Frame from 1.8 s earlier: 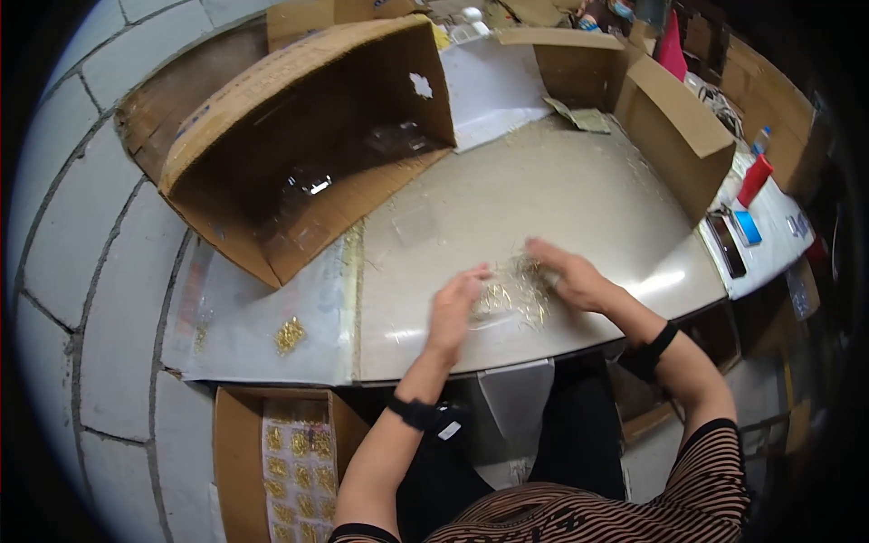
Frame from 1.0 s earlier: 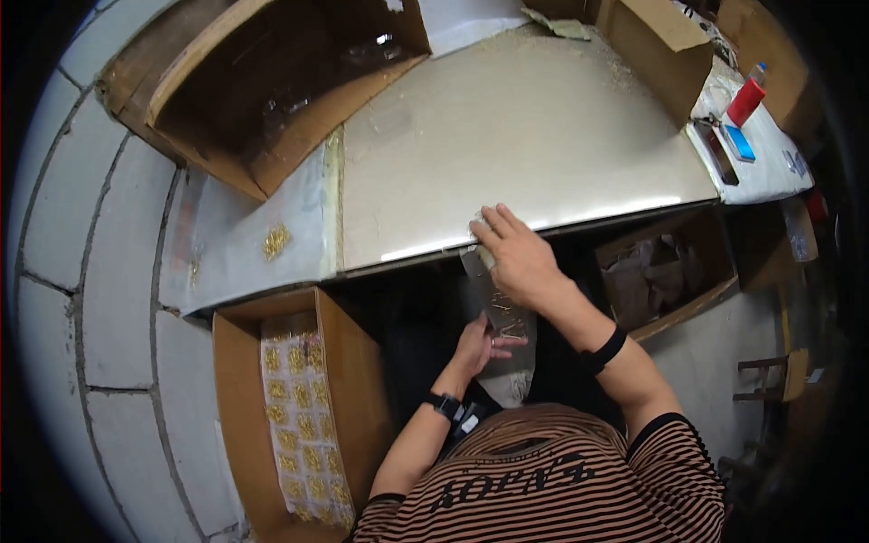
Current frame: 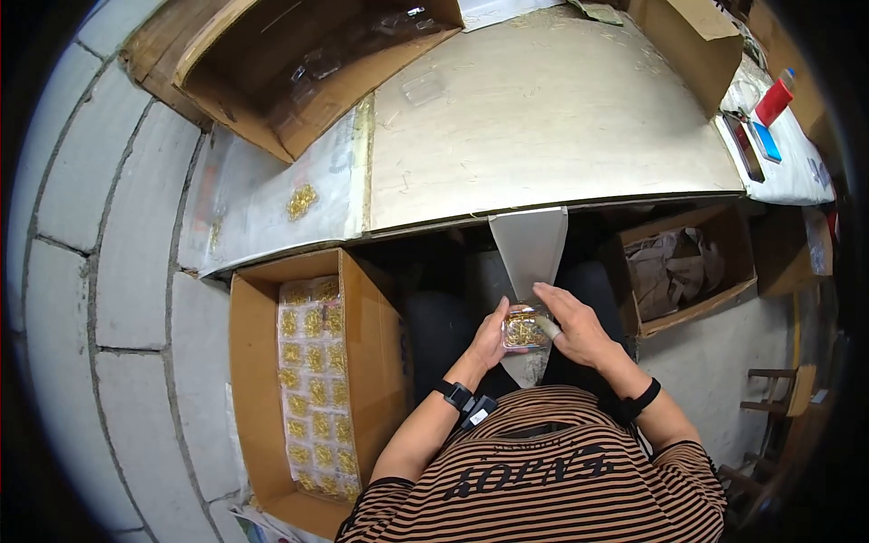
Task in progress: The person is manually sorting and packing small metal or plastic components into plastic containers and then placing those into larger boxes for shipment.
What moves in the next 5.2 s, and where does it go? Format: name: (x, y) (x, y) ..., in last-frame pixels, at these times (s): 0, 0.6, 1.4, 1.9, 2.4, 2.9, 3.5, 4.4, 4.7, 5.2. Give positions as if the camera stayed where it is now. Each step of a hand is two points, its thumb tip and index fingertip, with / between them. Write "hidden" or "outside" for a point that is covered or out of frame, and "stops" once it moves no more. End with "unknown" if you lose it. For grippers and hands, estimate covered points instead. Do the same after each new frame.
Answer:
clear plastic container: (524, 329) (510, 308) (478, 330) (471, 325) (476, 326) (471, 319) (492, 324) (528, 313) (519, 333) (512, 325)
left hand: (503, 298)/(530, 308) (492, 280)/(515, 284) (460, 315)/(477, 314) (457, 314)/(471, 308) (463, 315)/(477, 309) (469, 325)/(469, 304) (467, 305)/(491, 305) (507, 287)/(529, 289) (502, 305)/(523, 314) (500, 296)/(521, 299)
right hand: (549, 325)/(540, 290) (531, 322)/(526, 283) (398, 158)/(388, 142) (408, 168)/(386, 152) (348, 154)/(347, 130) (512, 187)/(484, 173) (483, 196)/(471, 175) (572, 298)/(557, 269) (569, 322)/(560, 303) (536, 345)/(514, 317)

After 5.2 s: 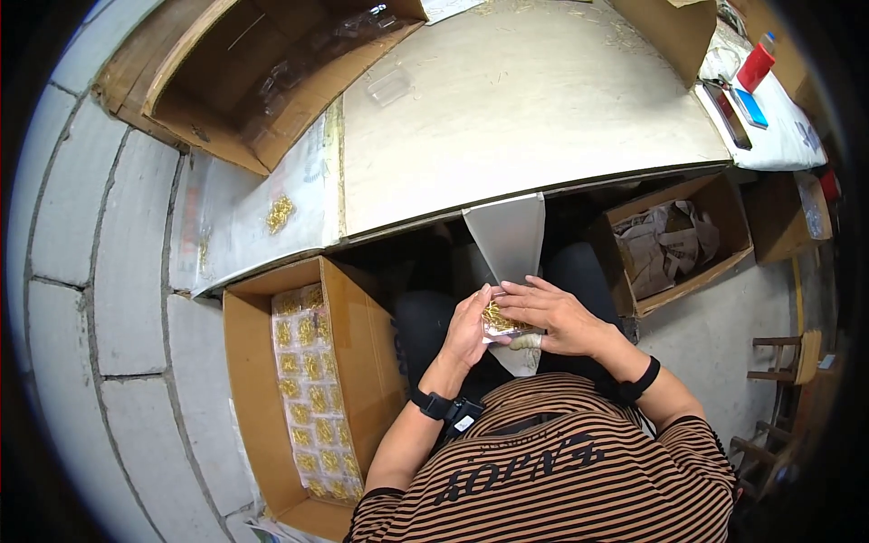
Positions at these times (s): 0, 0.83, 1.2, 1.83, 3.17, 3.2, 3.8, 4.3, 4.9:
clear plastic container: (500, 318) (505, 303) (500, 299) (445, 289) (370, 203) (370, 203) (391, 190) (405, 262) (515, 311)
bunch of gold pins: hidden hidden hidden hidden (500, 29) (495, 31) (499, 108) stops
left hand: (485, 289)/(507, 290) (483, 283)/(503, 279) (477, 286)/(492, 277) (420, 280)/(431, 270) (348, 200)/(355, 194) (347, 200)/(353, 193) (358, 185)/(379, 174) (367, 254)/(393, 244) (497, 288)/(513, 291)
right hand: (525, 336)/(500, 309) (522, 310)/(509, 268) (547, 282)/(542, 240) (579, 170)/(576, 132) (475, 24)/(479, 10) (470, 28)/(473, 13) (509, 102)/(492, 80) (517, 194)/(505, 164) (525, 169)/(520, 143)

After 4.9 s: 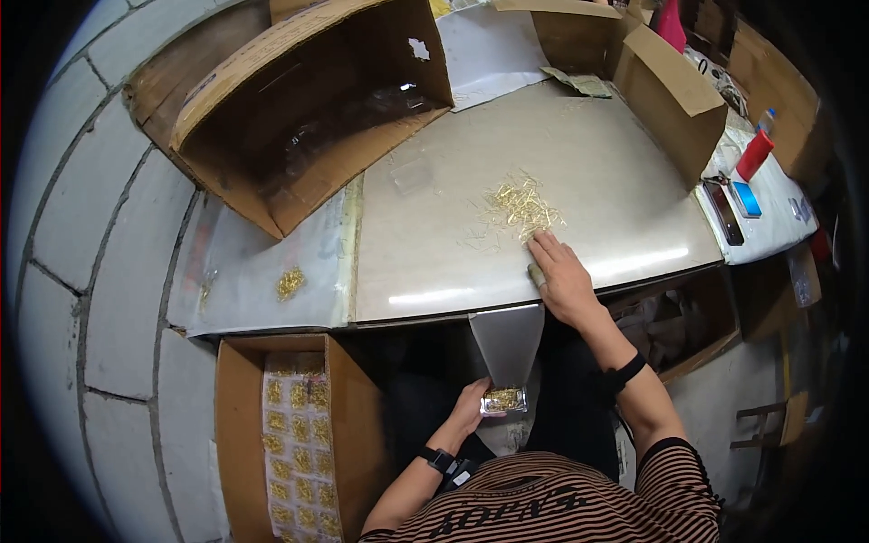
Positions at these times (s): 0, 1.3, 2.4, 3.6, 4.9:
clear plastic container: (504, 400) (513, 396) (496, 399) (491, 378) (283, 276)
left hand: (489, 378)/(504, 381) (496, 373)/(512, 374) (477, 380)/(492, 379) (497, 386)/(501, 362) (338, 192)/(328, 187)
right hand: (530, 276)/(529, 249) (546, 367)/(533, 339) (516, 422)/(500, 397) (518, 382)/(520, 363) (572, 203)/(579, 185)

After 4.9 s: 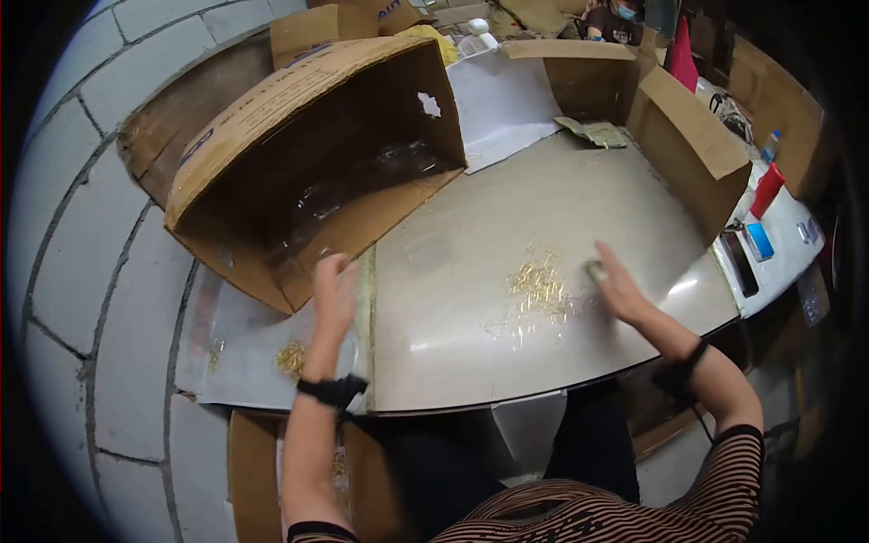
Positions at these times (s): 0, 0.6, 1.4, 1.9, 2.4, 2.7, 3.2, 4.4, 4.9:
clear plastic container: (428, 250) (434, 309) (524, 462) (528, 459) (523, 472) (513, 468) (510, 460) (521, 477) (531, 461)
bunch of gold pins: (539, 288) (505, 316) (511, 392) (526, 461) hidden hidden hidden hidden hidden
left hand: (349, 271)/(338, 264) (423, 296)/(415, 289) (510, 432)/(532, 436) (511, 440)/(534, 446) (506, 443)/(523, 447) (510, 457)/(516, 453) (499, 445)/(512, 443) (501, 450)/(521, 454) (510, 435)/(532, 433)
right hand: (590, 278)/(596, 255) (499, 325)/(500, 285) (523, 394)/(526, 361) (583, 460)/(566, 445) (544, 468)/(528, 454) (492, 320)/(494, 288) (507, 351)/(494, 330) (522, 497)/(509, 471) (533, 486)/(526, 470)

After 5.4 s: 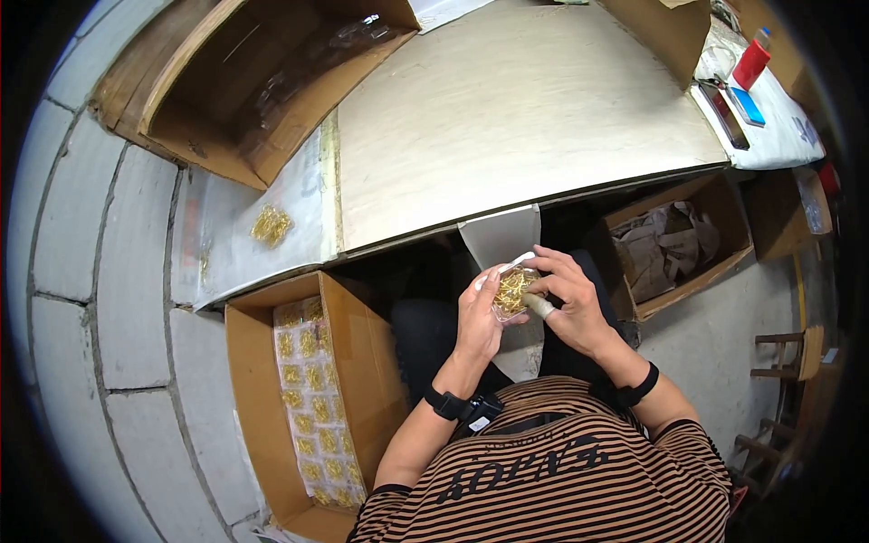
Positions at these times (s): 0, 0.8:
right hand: (532, 299)/(534, 291) (530, 279)/(527, 279)

